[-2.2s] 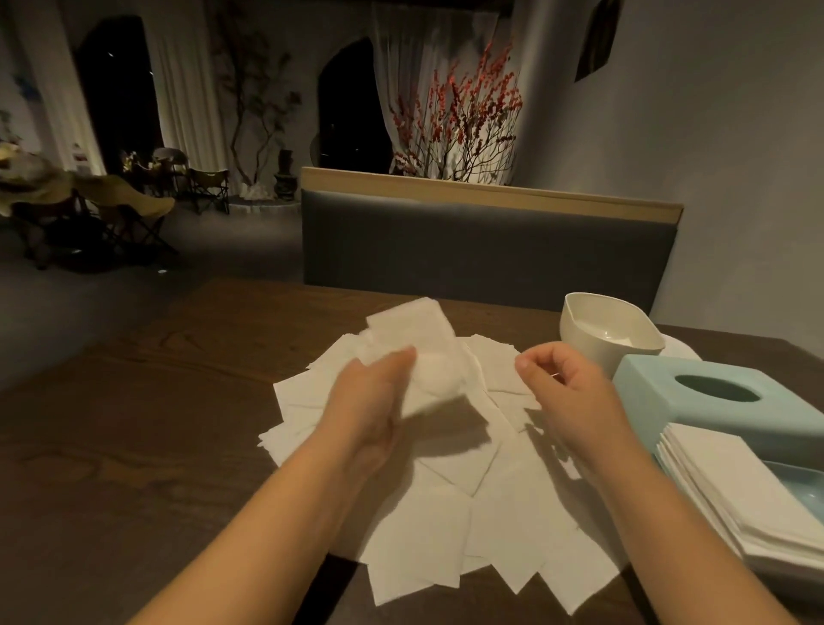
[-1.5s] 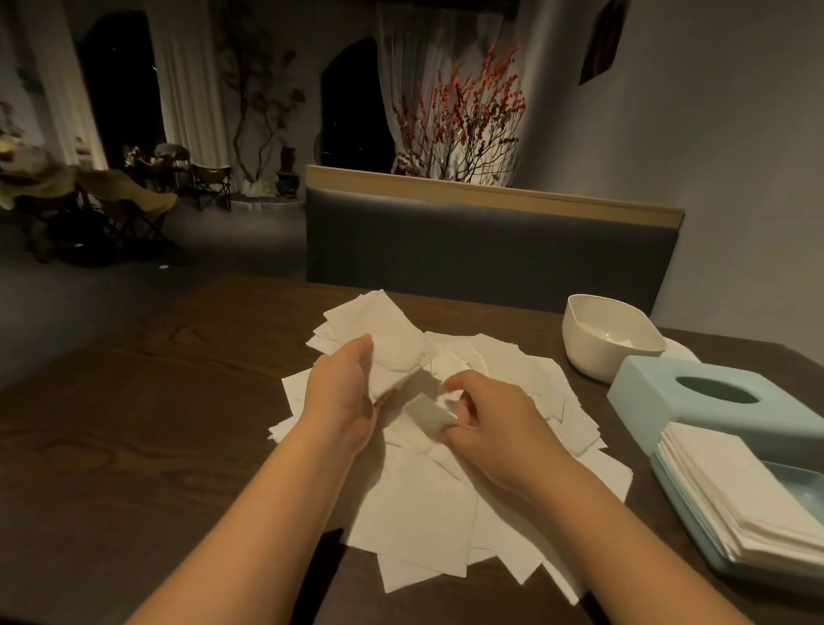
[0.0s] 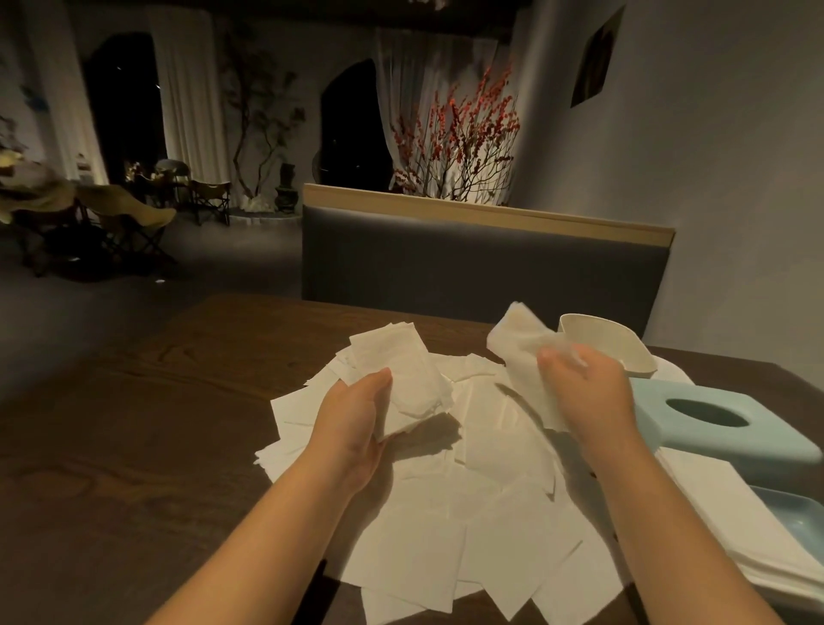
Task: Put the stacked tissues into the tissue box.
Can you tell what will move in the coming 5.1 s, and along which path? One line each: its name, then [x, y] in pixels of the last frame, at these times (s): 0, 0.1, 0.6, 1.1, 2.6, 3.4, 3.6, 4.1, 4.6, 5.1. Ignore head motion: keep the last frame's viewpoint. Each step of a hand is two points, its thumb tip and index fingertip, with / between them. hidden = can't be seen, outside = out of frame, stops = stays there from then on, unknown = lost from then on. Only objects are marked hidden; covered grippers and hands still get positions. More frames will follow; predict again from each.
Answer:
stack of white tissues: [397, 374] [402, 376] [445, 402] [436, 402] [451, 406] [673, 559] outside outside stops
left hand: [390, 372]/[388, 358] [395, 373]/[395, 360] [444, 385]/[448, 377] [408, 359]/[412, 363] [446, 388]/[456, 379] [642, 557]/[631, 492] outside/[692, 498] outside/[738, 525] [678, 619]/[754, 580] [688, 617]/outside
right hand: [533, 354]/[535, 360] [537, 332]/[542, 333] [467, 374]/[476, 365] [443, 424]/[456, 405] [460, 378]/[469, 387] [707, 585]/[705, 546] outside/[755, 605] outside/[743, 582] outside/[756, 597] outside

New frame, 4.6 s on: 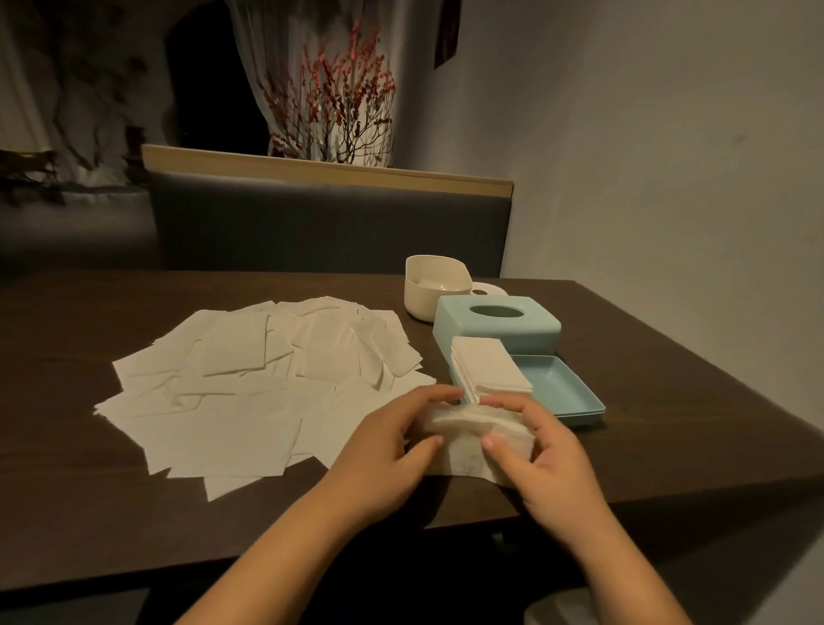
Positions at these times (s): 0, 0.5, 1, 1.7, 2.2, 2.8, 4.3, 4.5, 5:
stack of white tissues: [474, 441] [474, 439] [463, 444] [465, 436] [463, 440] [468, 434] [493, 447] [500, 433] [497, 342]
left hand: [438, 432]/[467, 389] [442, 427]/[475, 408] [444, 432]/[444, 366] [449, 444]/[449, 361] [438, 435]/[451, 384] [447, 435]/[444, 376] [470, 451]/[477, 371] [473, 412]/[486, 355] [450, 323]/[470, 330]
right hand: [483, 439]/[478, 403] [499, 450]/[503, 422] [470, 450]/[472, 398] [463, 446]/[468, 393] [489, 447]/[478, 405] [492, 442]/[489, 390] [503, 455]/[499, 422] [498, 434]/[495, 418] [494, 332]/[496, 340]

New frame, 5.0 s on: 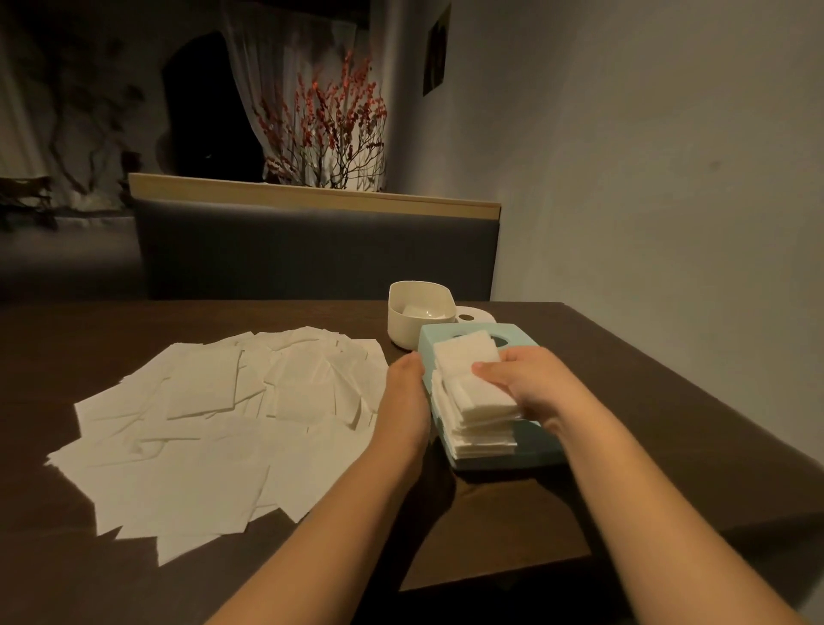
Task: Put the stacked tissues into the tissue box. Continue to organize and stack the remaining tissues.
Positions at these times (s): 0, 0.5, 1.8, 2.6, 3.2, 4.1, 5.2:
stack of white tissues: [472, 378] [476, 396] stops
stack of white tissues: hidden hidden [217, 478] [211, 477] [212, 390] [267, 362] [250, 382]
left hand: [424, 358]/[444, 366] [445, 355]/[461, 359] [232, 392]/[231, 391] [230, 463]/[222, 457] [209, 369]/[220, 369] [258, 333]/[273, 336] [232, 361]/[246, 363]
right hand: [471, 366]/[474, 374] [477, 357]/[471, 363] [284, 405]/[272, 401] [279, 490]/[284, 444] [289, 375]/[288, 382] [290, 315]/[279, 331] [295, 365]/[296, 365]

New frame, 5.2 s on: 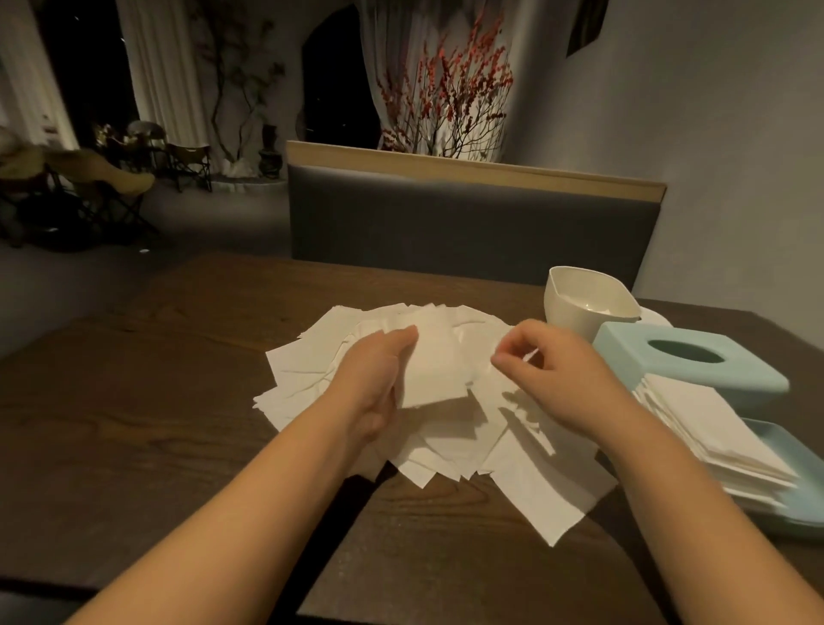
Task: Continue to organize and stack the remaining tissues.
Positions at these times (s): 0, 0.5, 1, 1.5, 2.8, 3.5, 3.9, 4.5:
stack of white tissues: [433, 361] [436, 362] [453, 382] [469, 390] [409, 331] [456, 373] stops
left hand: [419, 336]/[429, 341] [425, 332]/[422, 334] [446, 345]/[459, 351] [466, 338]/[466, 354] [395, 321]/[396, 325] [434, 327]/[453, 343] [435, 360]/[444, 358] [445, 337]/[465, 342]
right hand: [490, 352]/[492, 353] [519, 484]/[549, 424] [537, 391]/[547, 333] [488, 357]/[503, 328] [509, 383]/[478, 390] [465, 341]/[480, 334] [536, 314]/[526, 307] [462, 329]/[473, 325]

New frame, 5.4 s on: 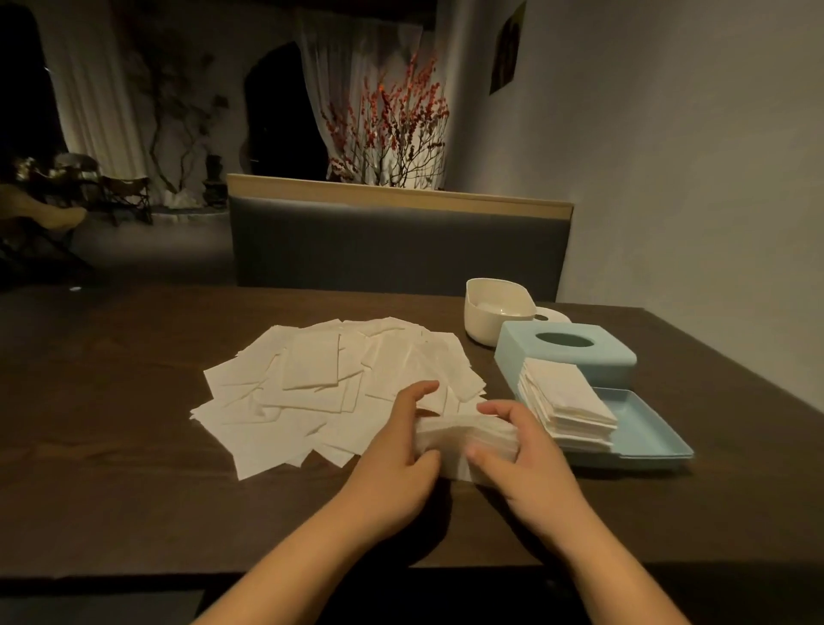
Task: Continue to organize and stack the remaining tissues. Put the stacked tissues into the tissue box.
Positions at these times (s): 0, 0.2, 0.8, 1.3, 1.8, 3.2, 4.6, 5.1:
stack of white tissues: [465, 445] [467, 446] [467, 450] [483, 441] [610, 344] hidden [567, 384] [567, 384]
bunch of white tissues: hidden hidden hidden hidden hidden hidden [441, 349] [396, 346]
left hand: [442, 449]/[451, 379] [451, 464]/[453, 378] [437, 449]/[435, 395] [455, 386]/[471, 361] [519, 325]/[532, 338] [480, 334]/[489, 334] [343, 336]/[353, 332] [385, 346]/[394, 350]
right hand: [465, 444]/[473, 407] [458, 457]/[470, 407] [476, 446]/[480, 405] [471, 402]/[478, 402] [612, 325]/[600, 327] [475, 331]/[464, 329] [448, 338]/[440, 340] [412, 336]/[409, 324]

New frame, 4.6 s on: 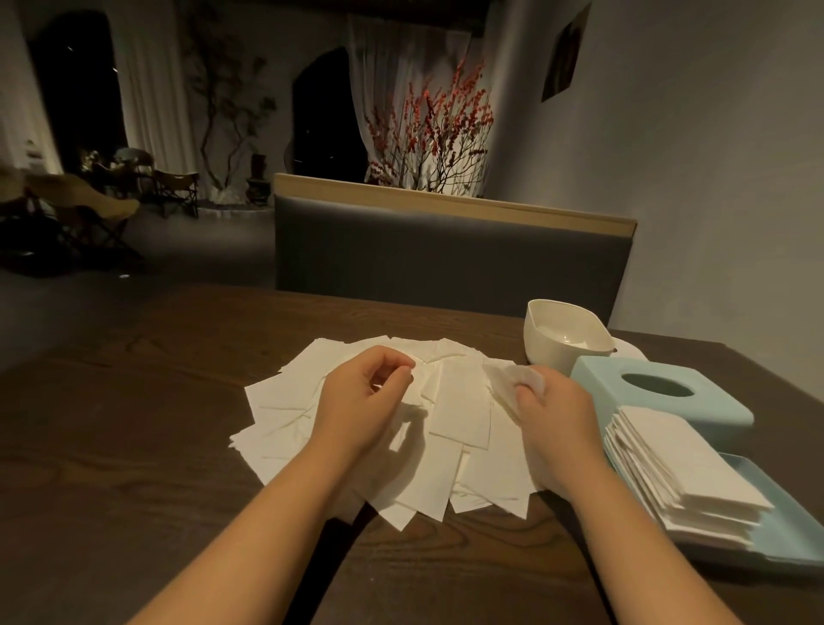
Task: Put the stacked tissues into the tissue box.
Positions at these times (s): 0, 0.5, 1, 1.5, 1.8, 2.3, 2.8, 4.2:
bunch of white tissues: [512, 387] [466, 383] [454, 382] [393, 341] [377, 355] [378, 363] [378, 364] [449, 381]
left hand: [404, 365]/[418, 363] [455, 383]/[464, 388] [413, 355]/[442, 363] [383, 325]/[392, 344] [353, 337]/[357, 349] [361, 353]/[352, 361] [359, 357]/[362, 357] [429, 364]/[442, 376]
right hand: [522, 375]/[511, 376] [486, 373]/[482, 358] [478, 378]/[470, 384] [521, 365]/[515, 372] [463, 397]/[485, 398] [471, 387]/[490, 376] [442, 363]/[443, 362] [476, 334]/[484, 321]

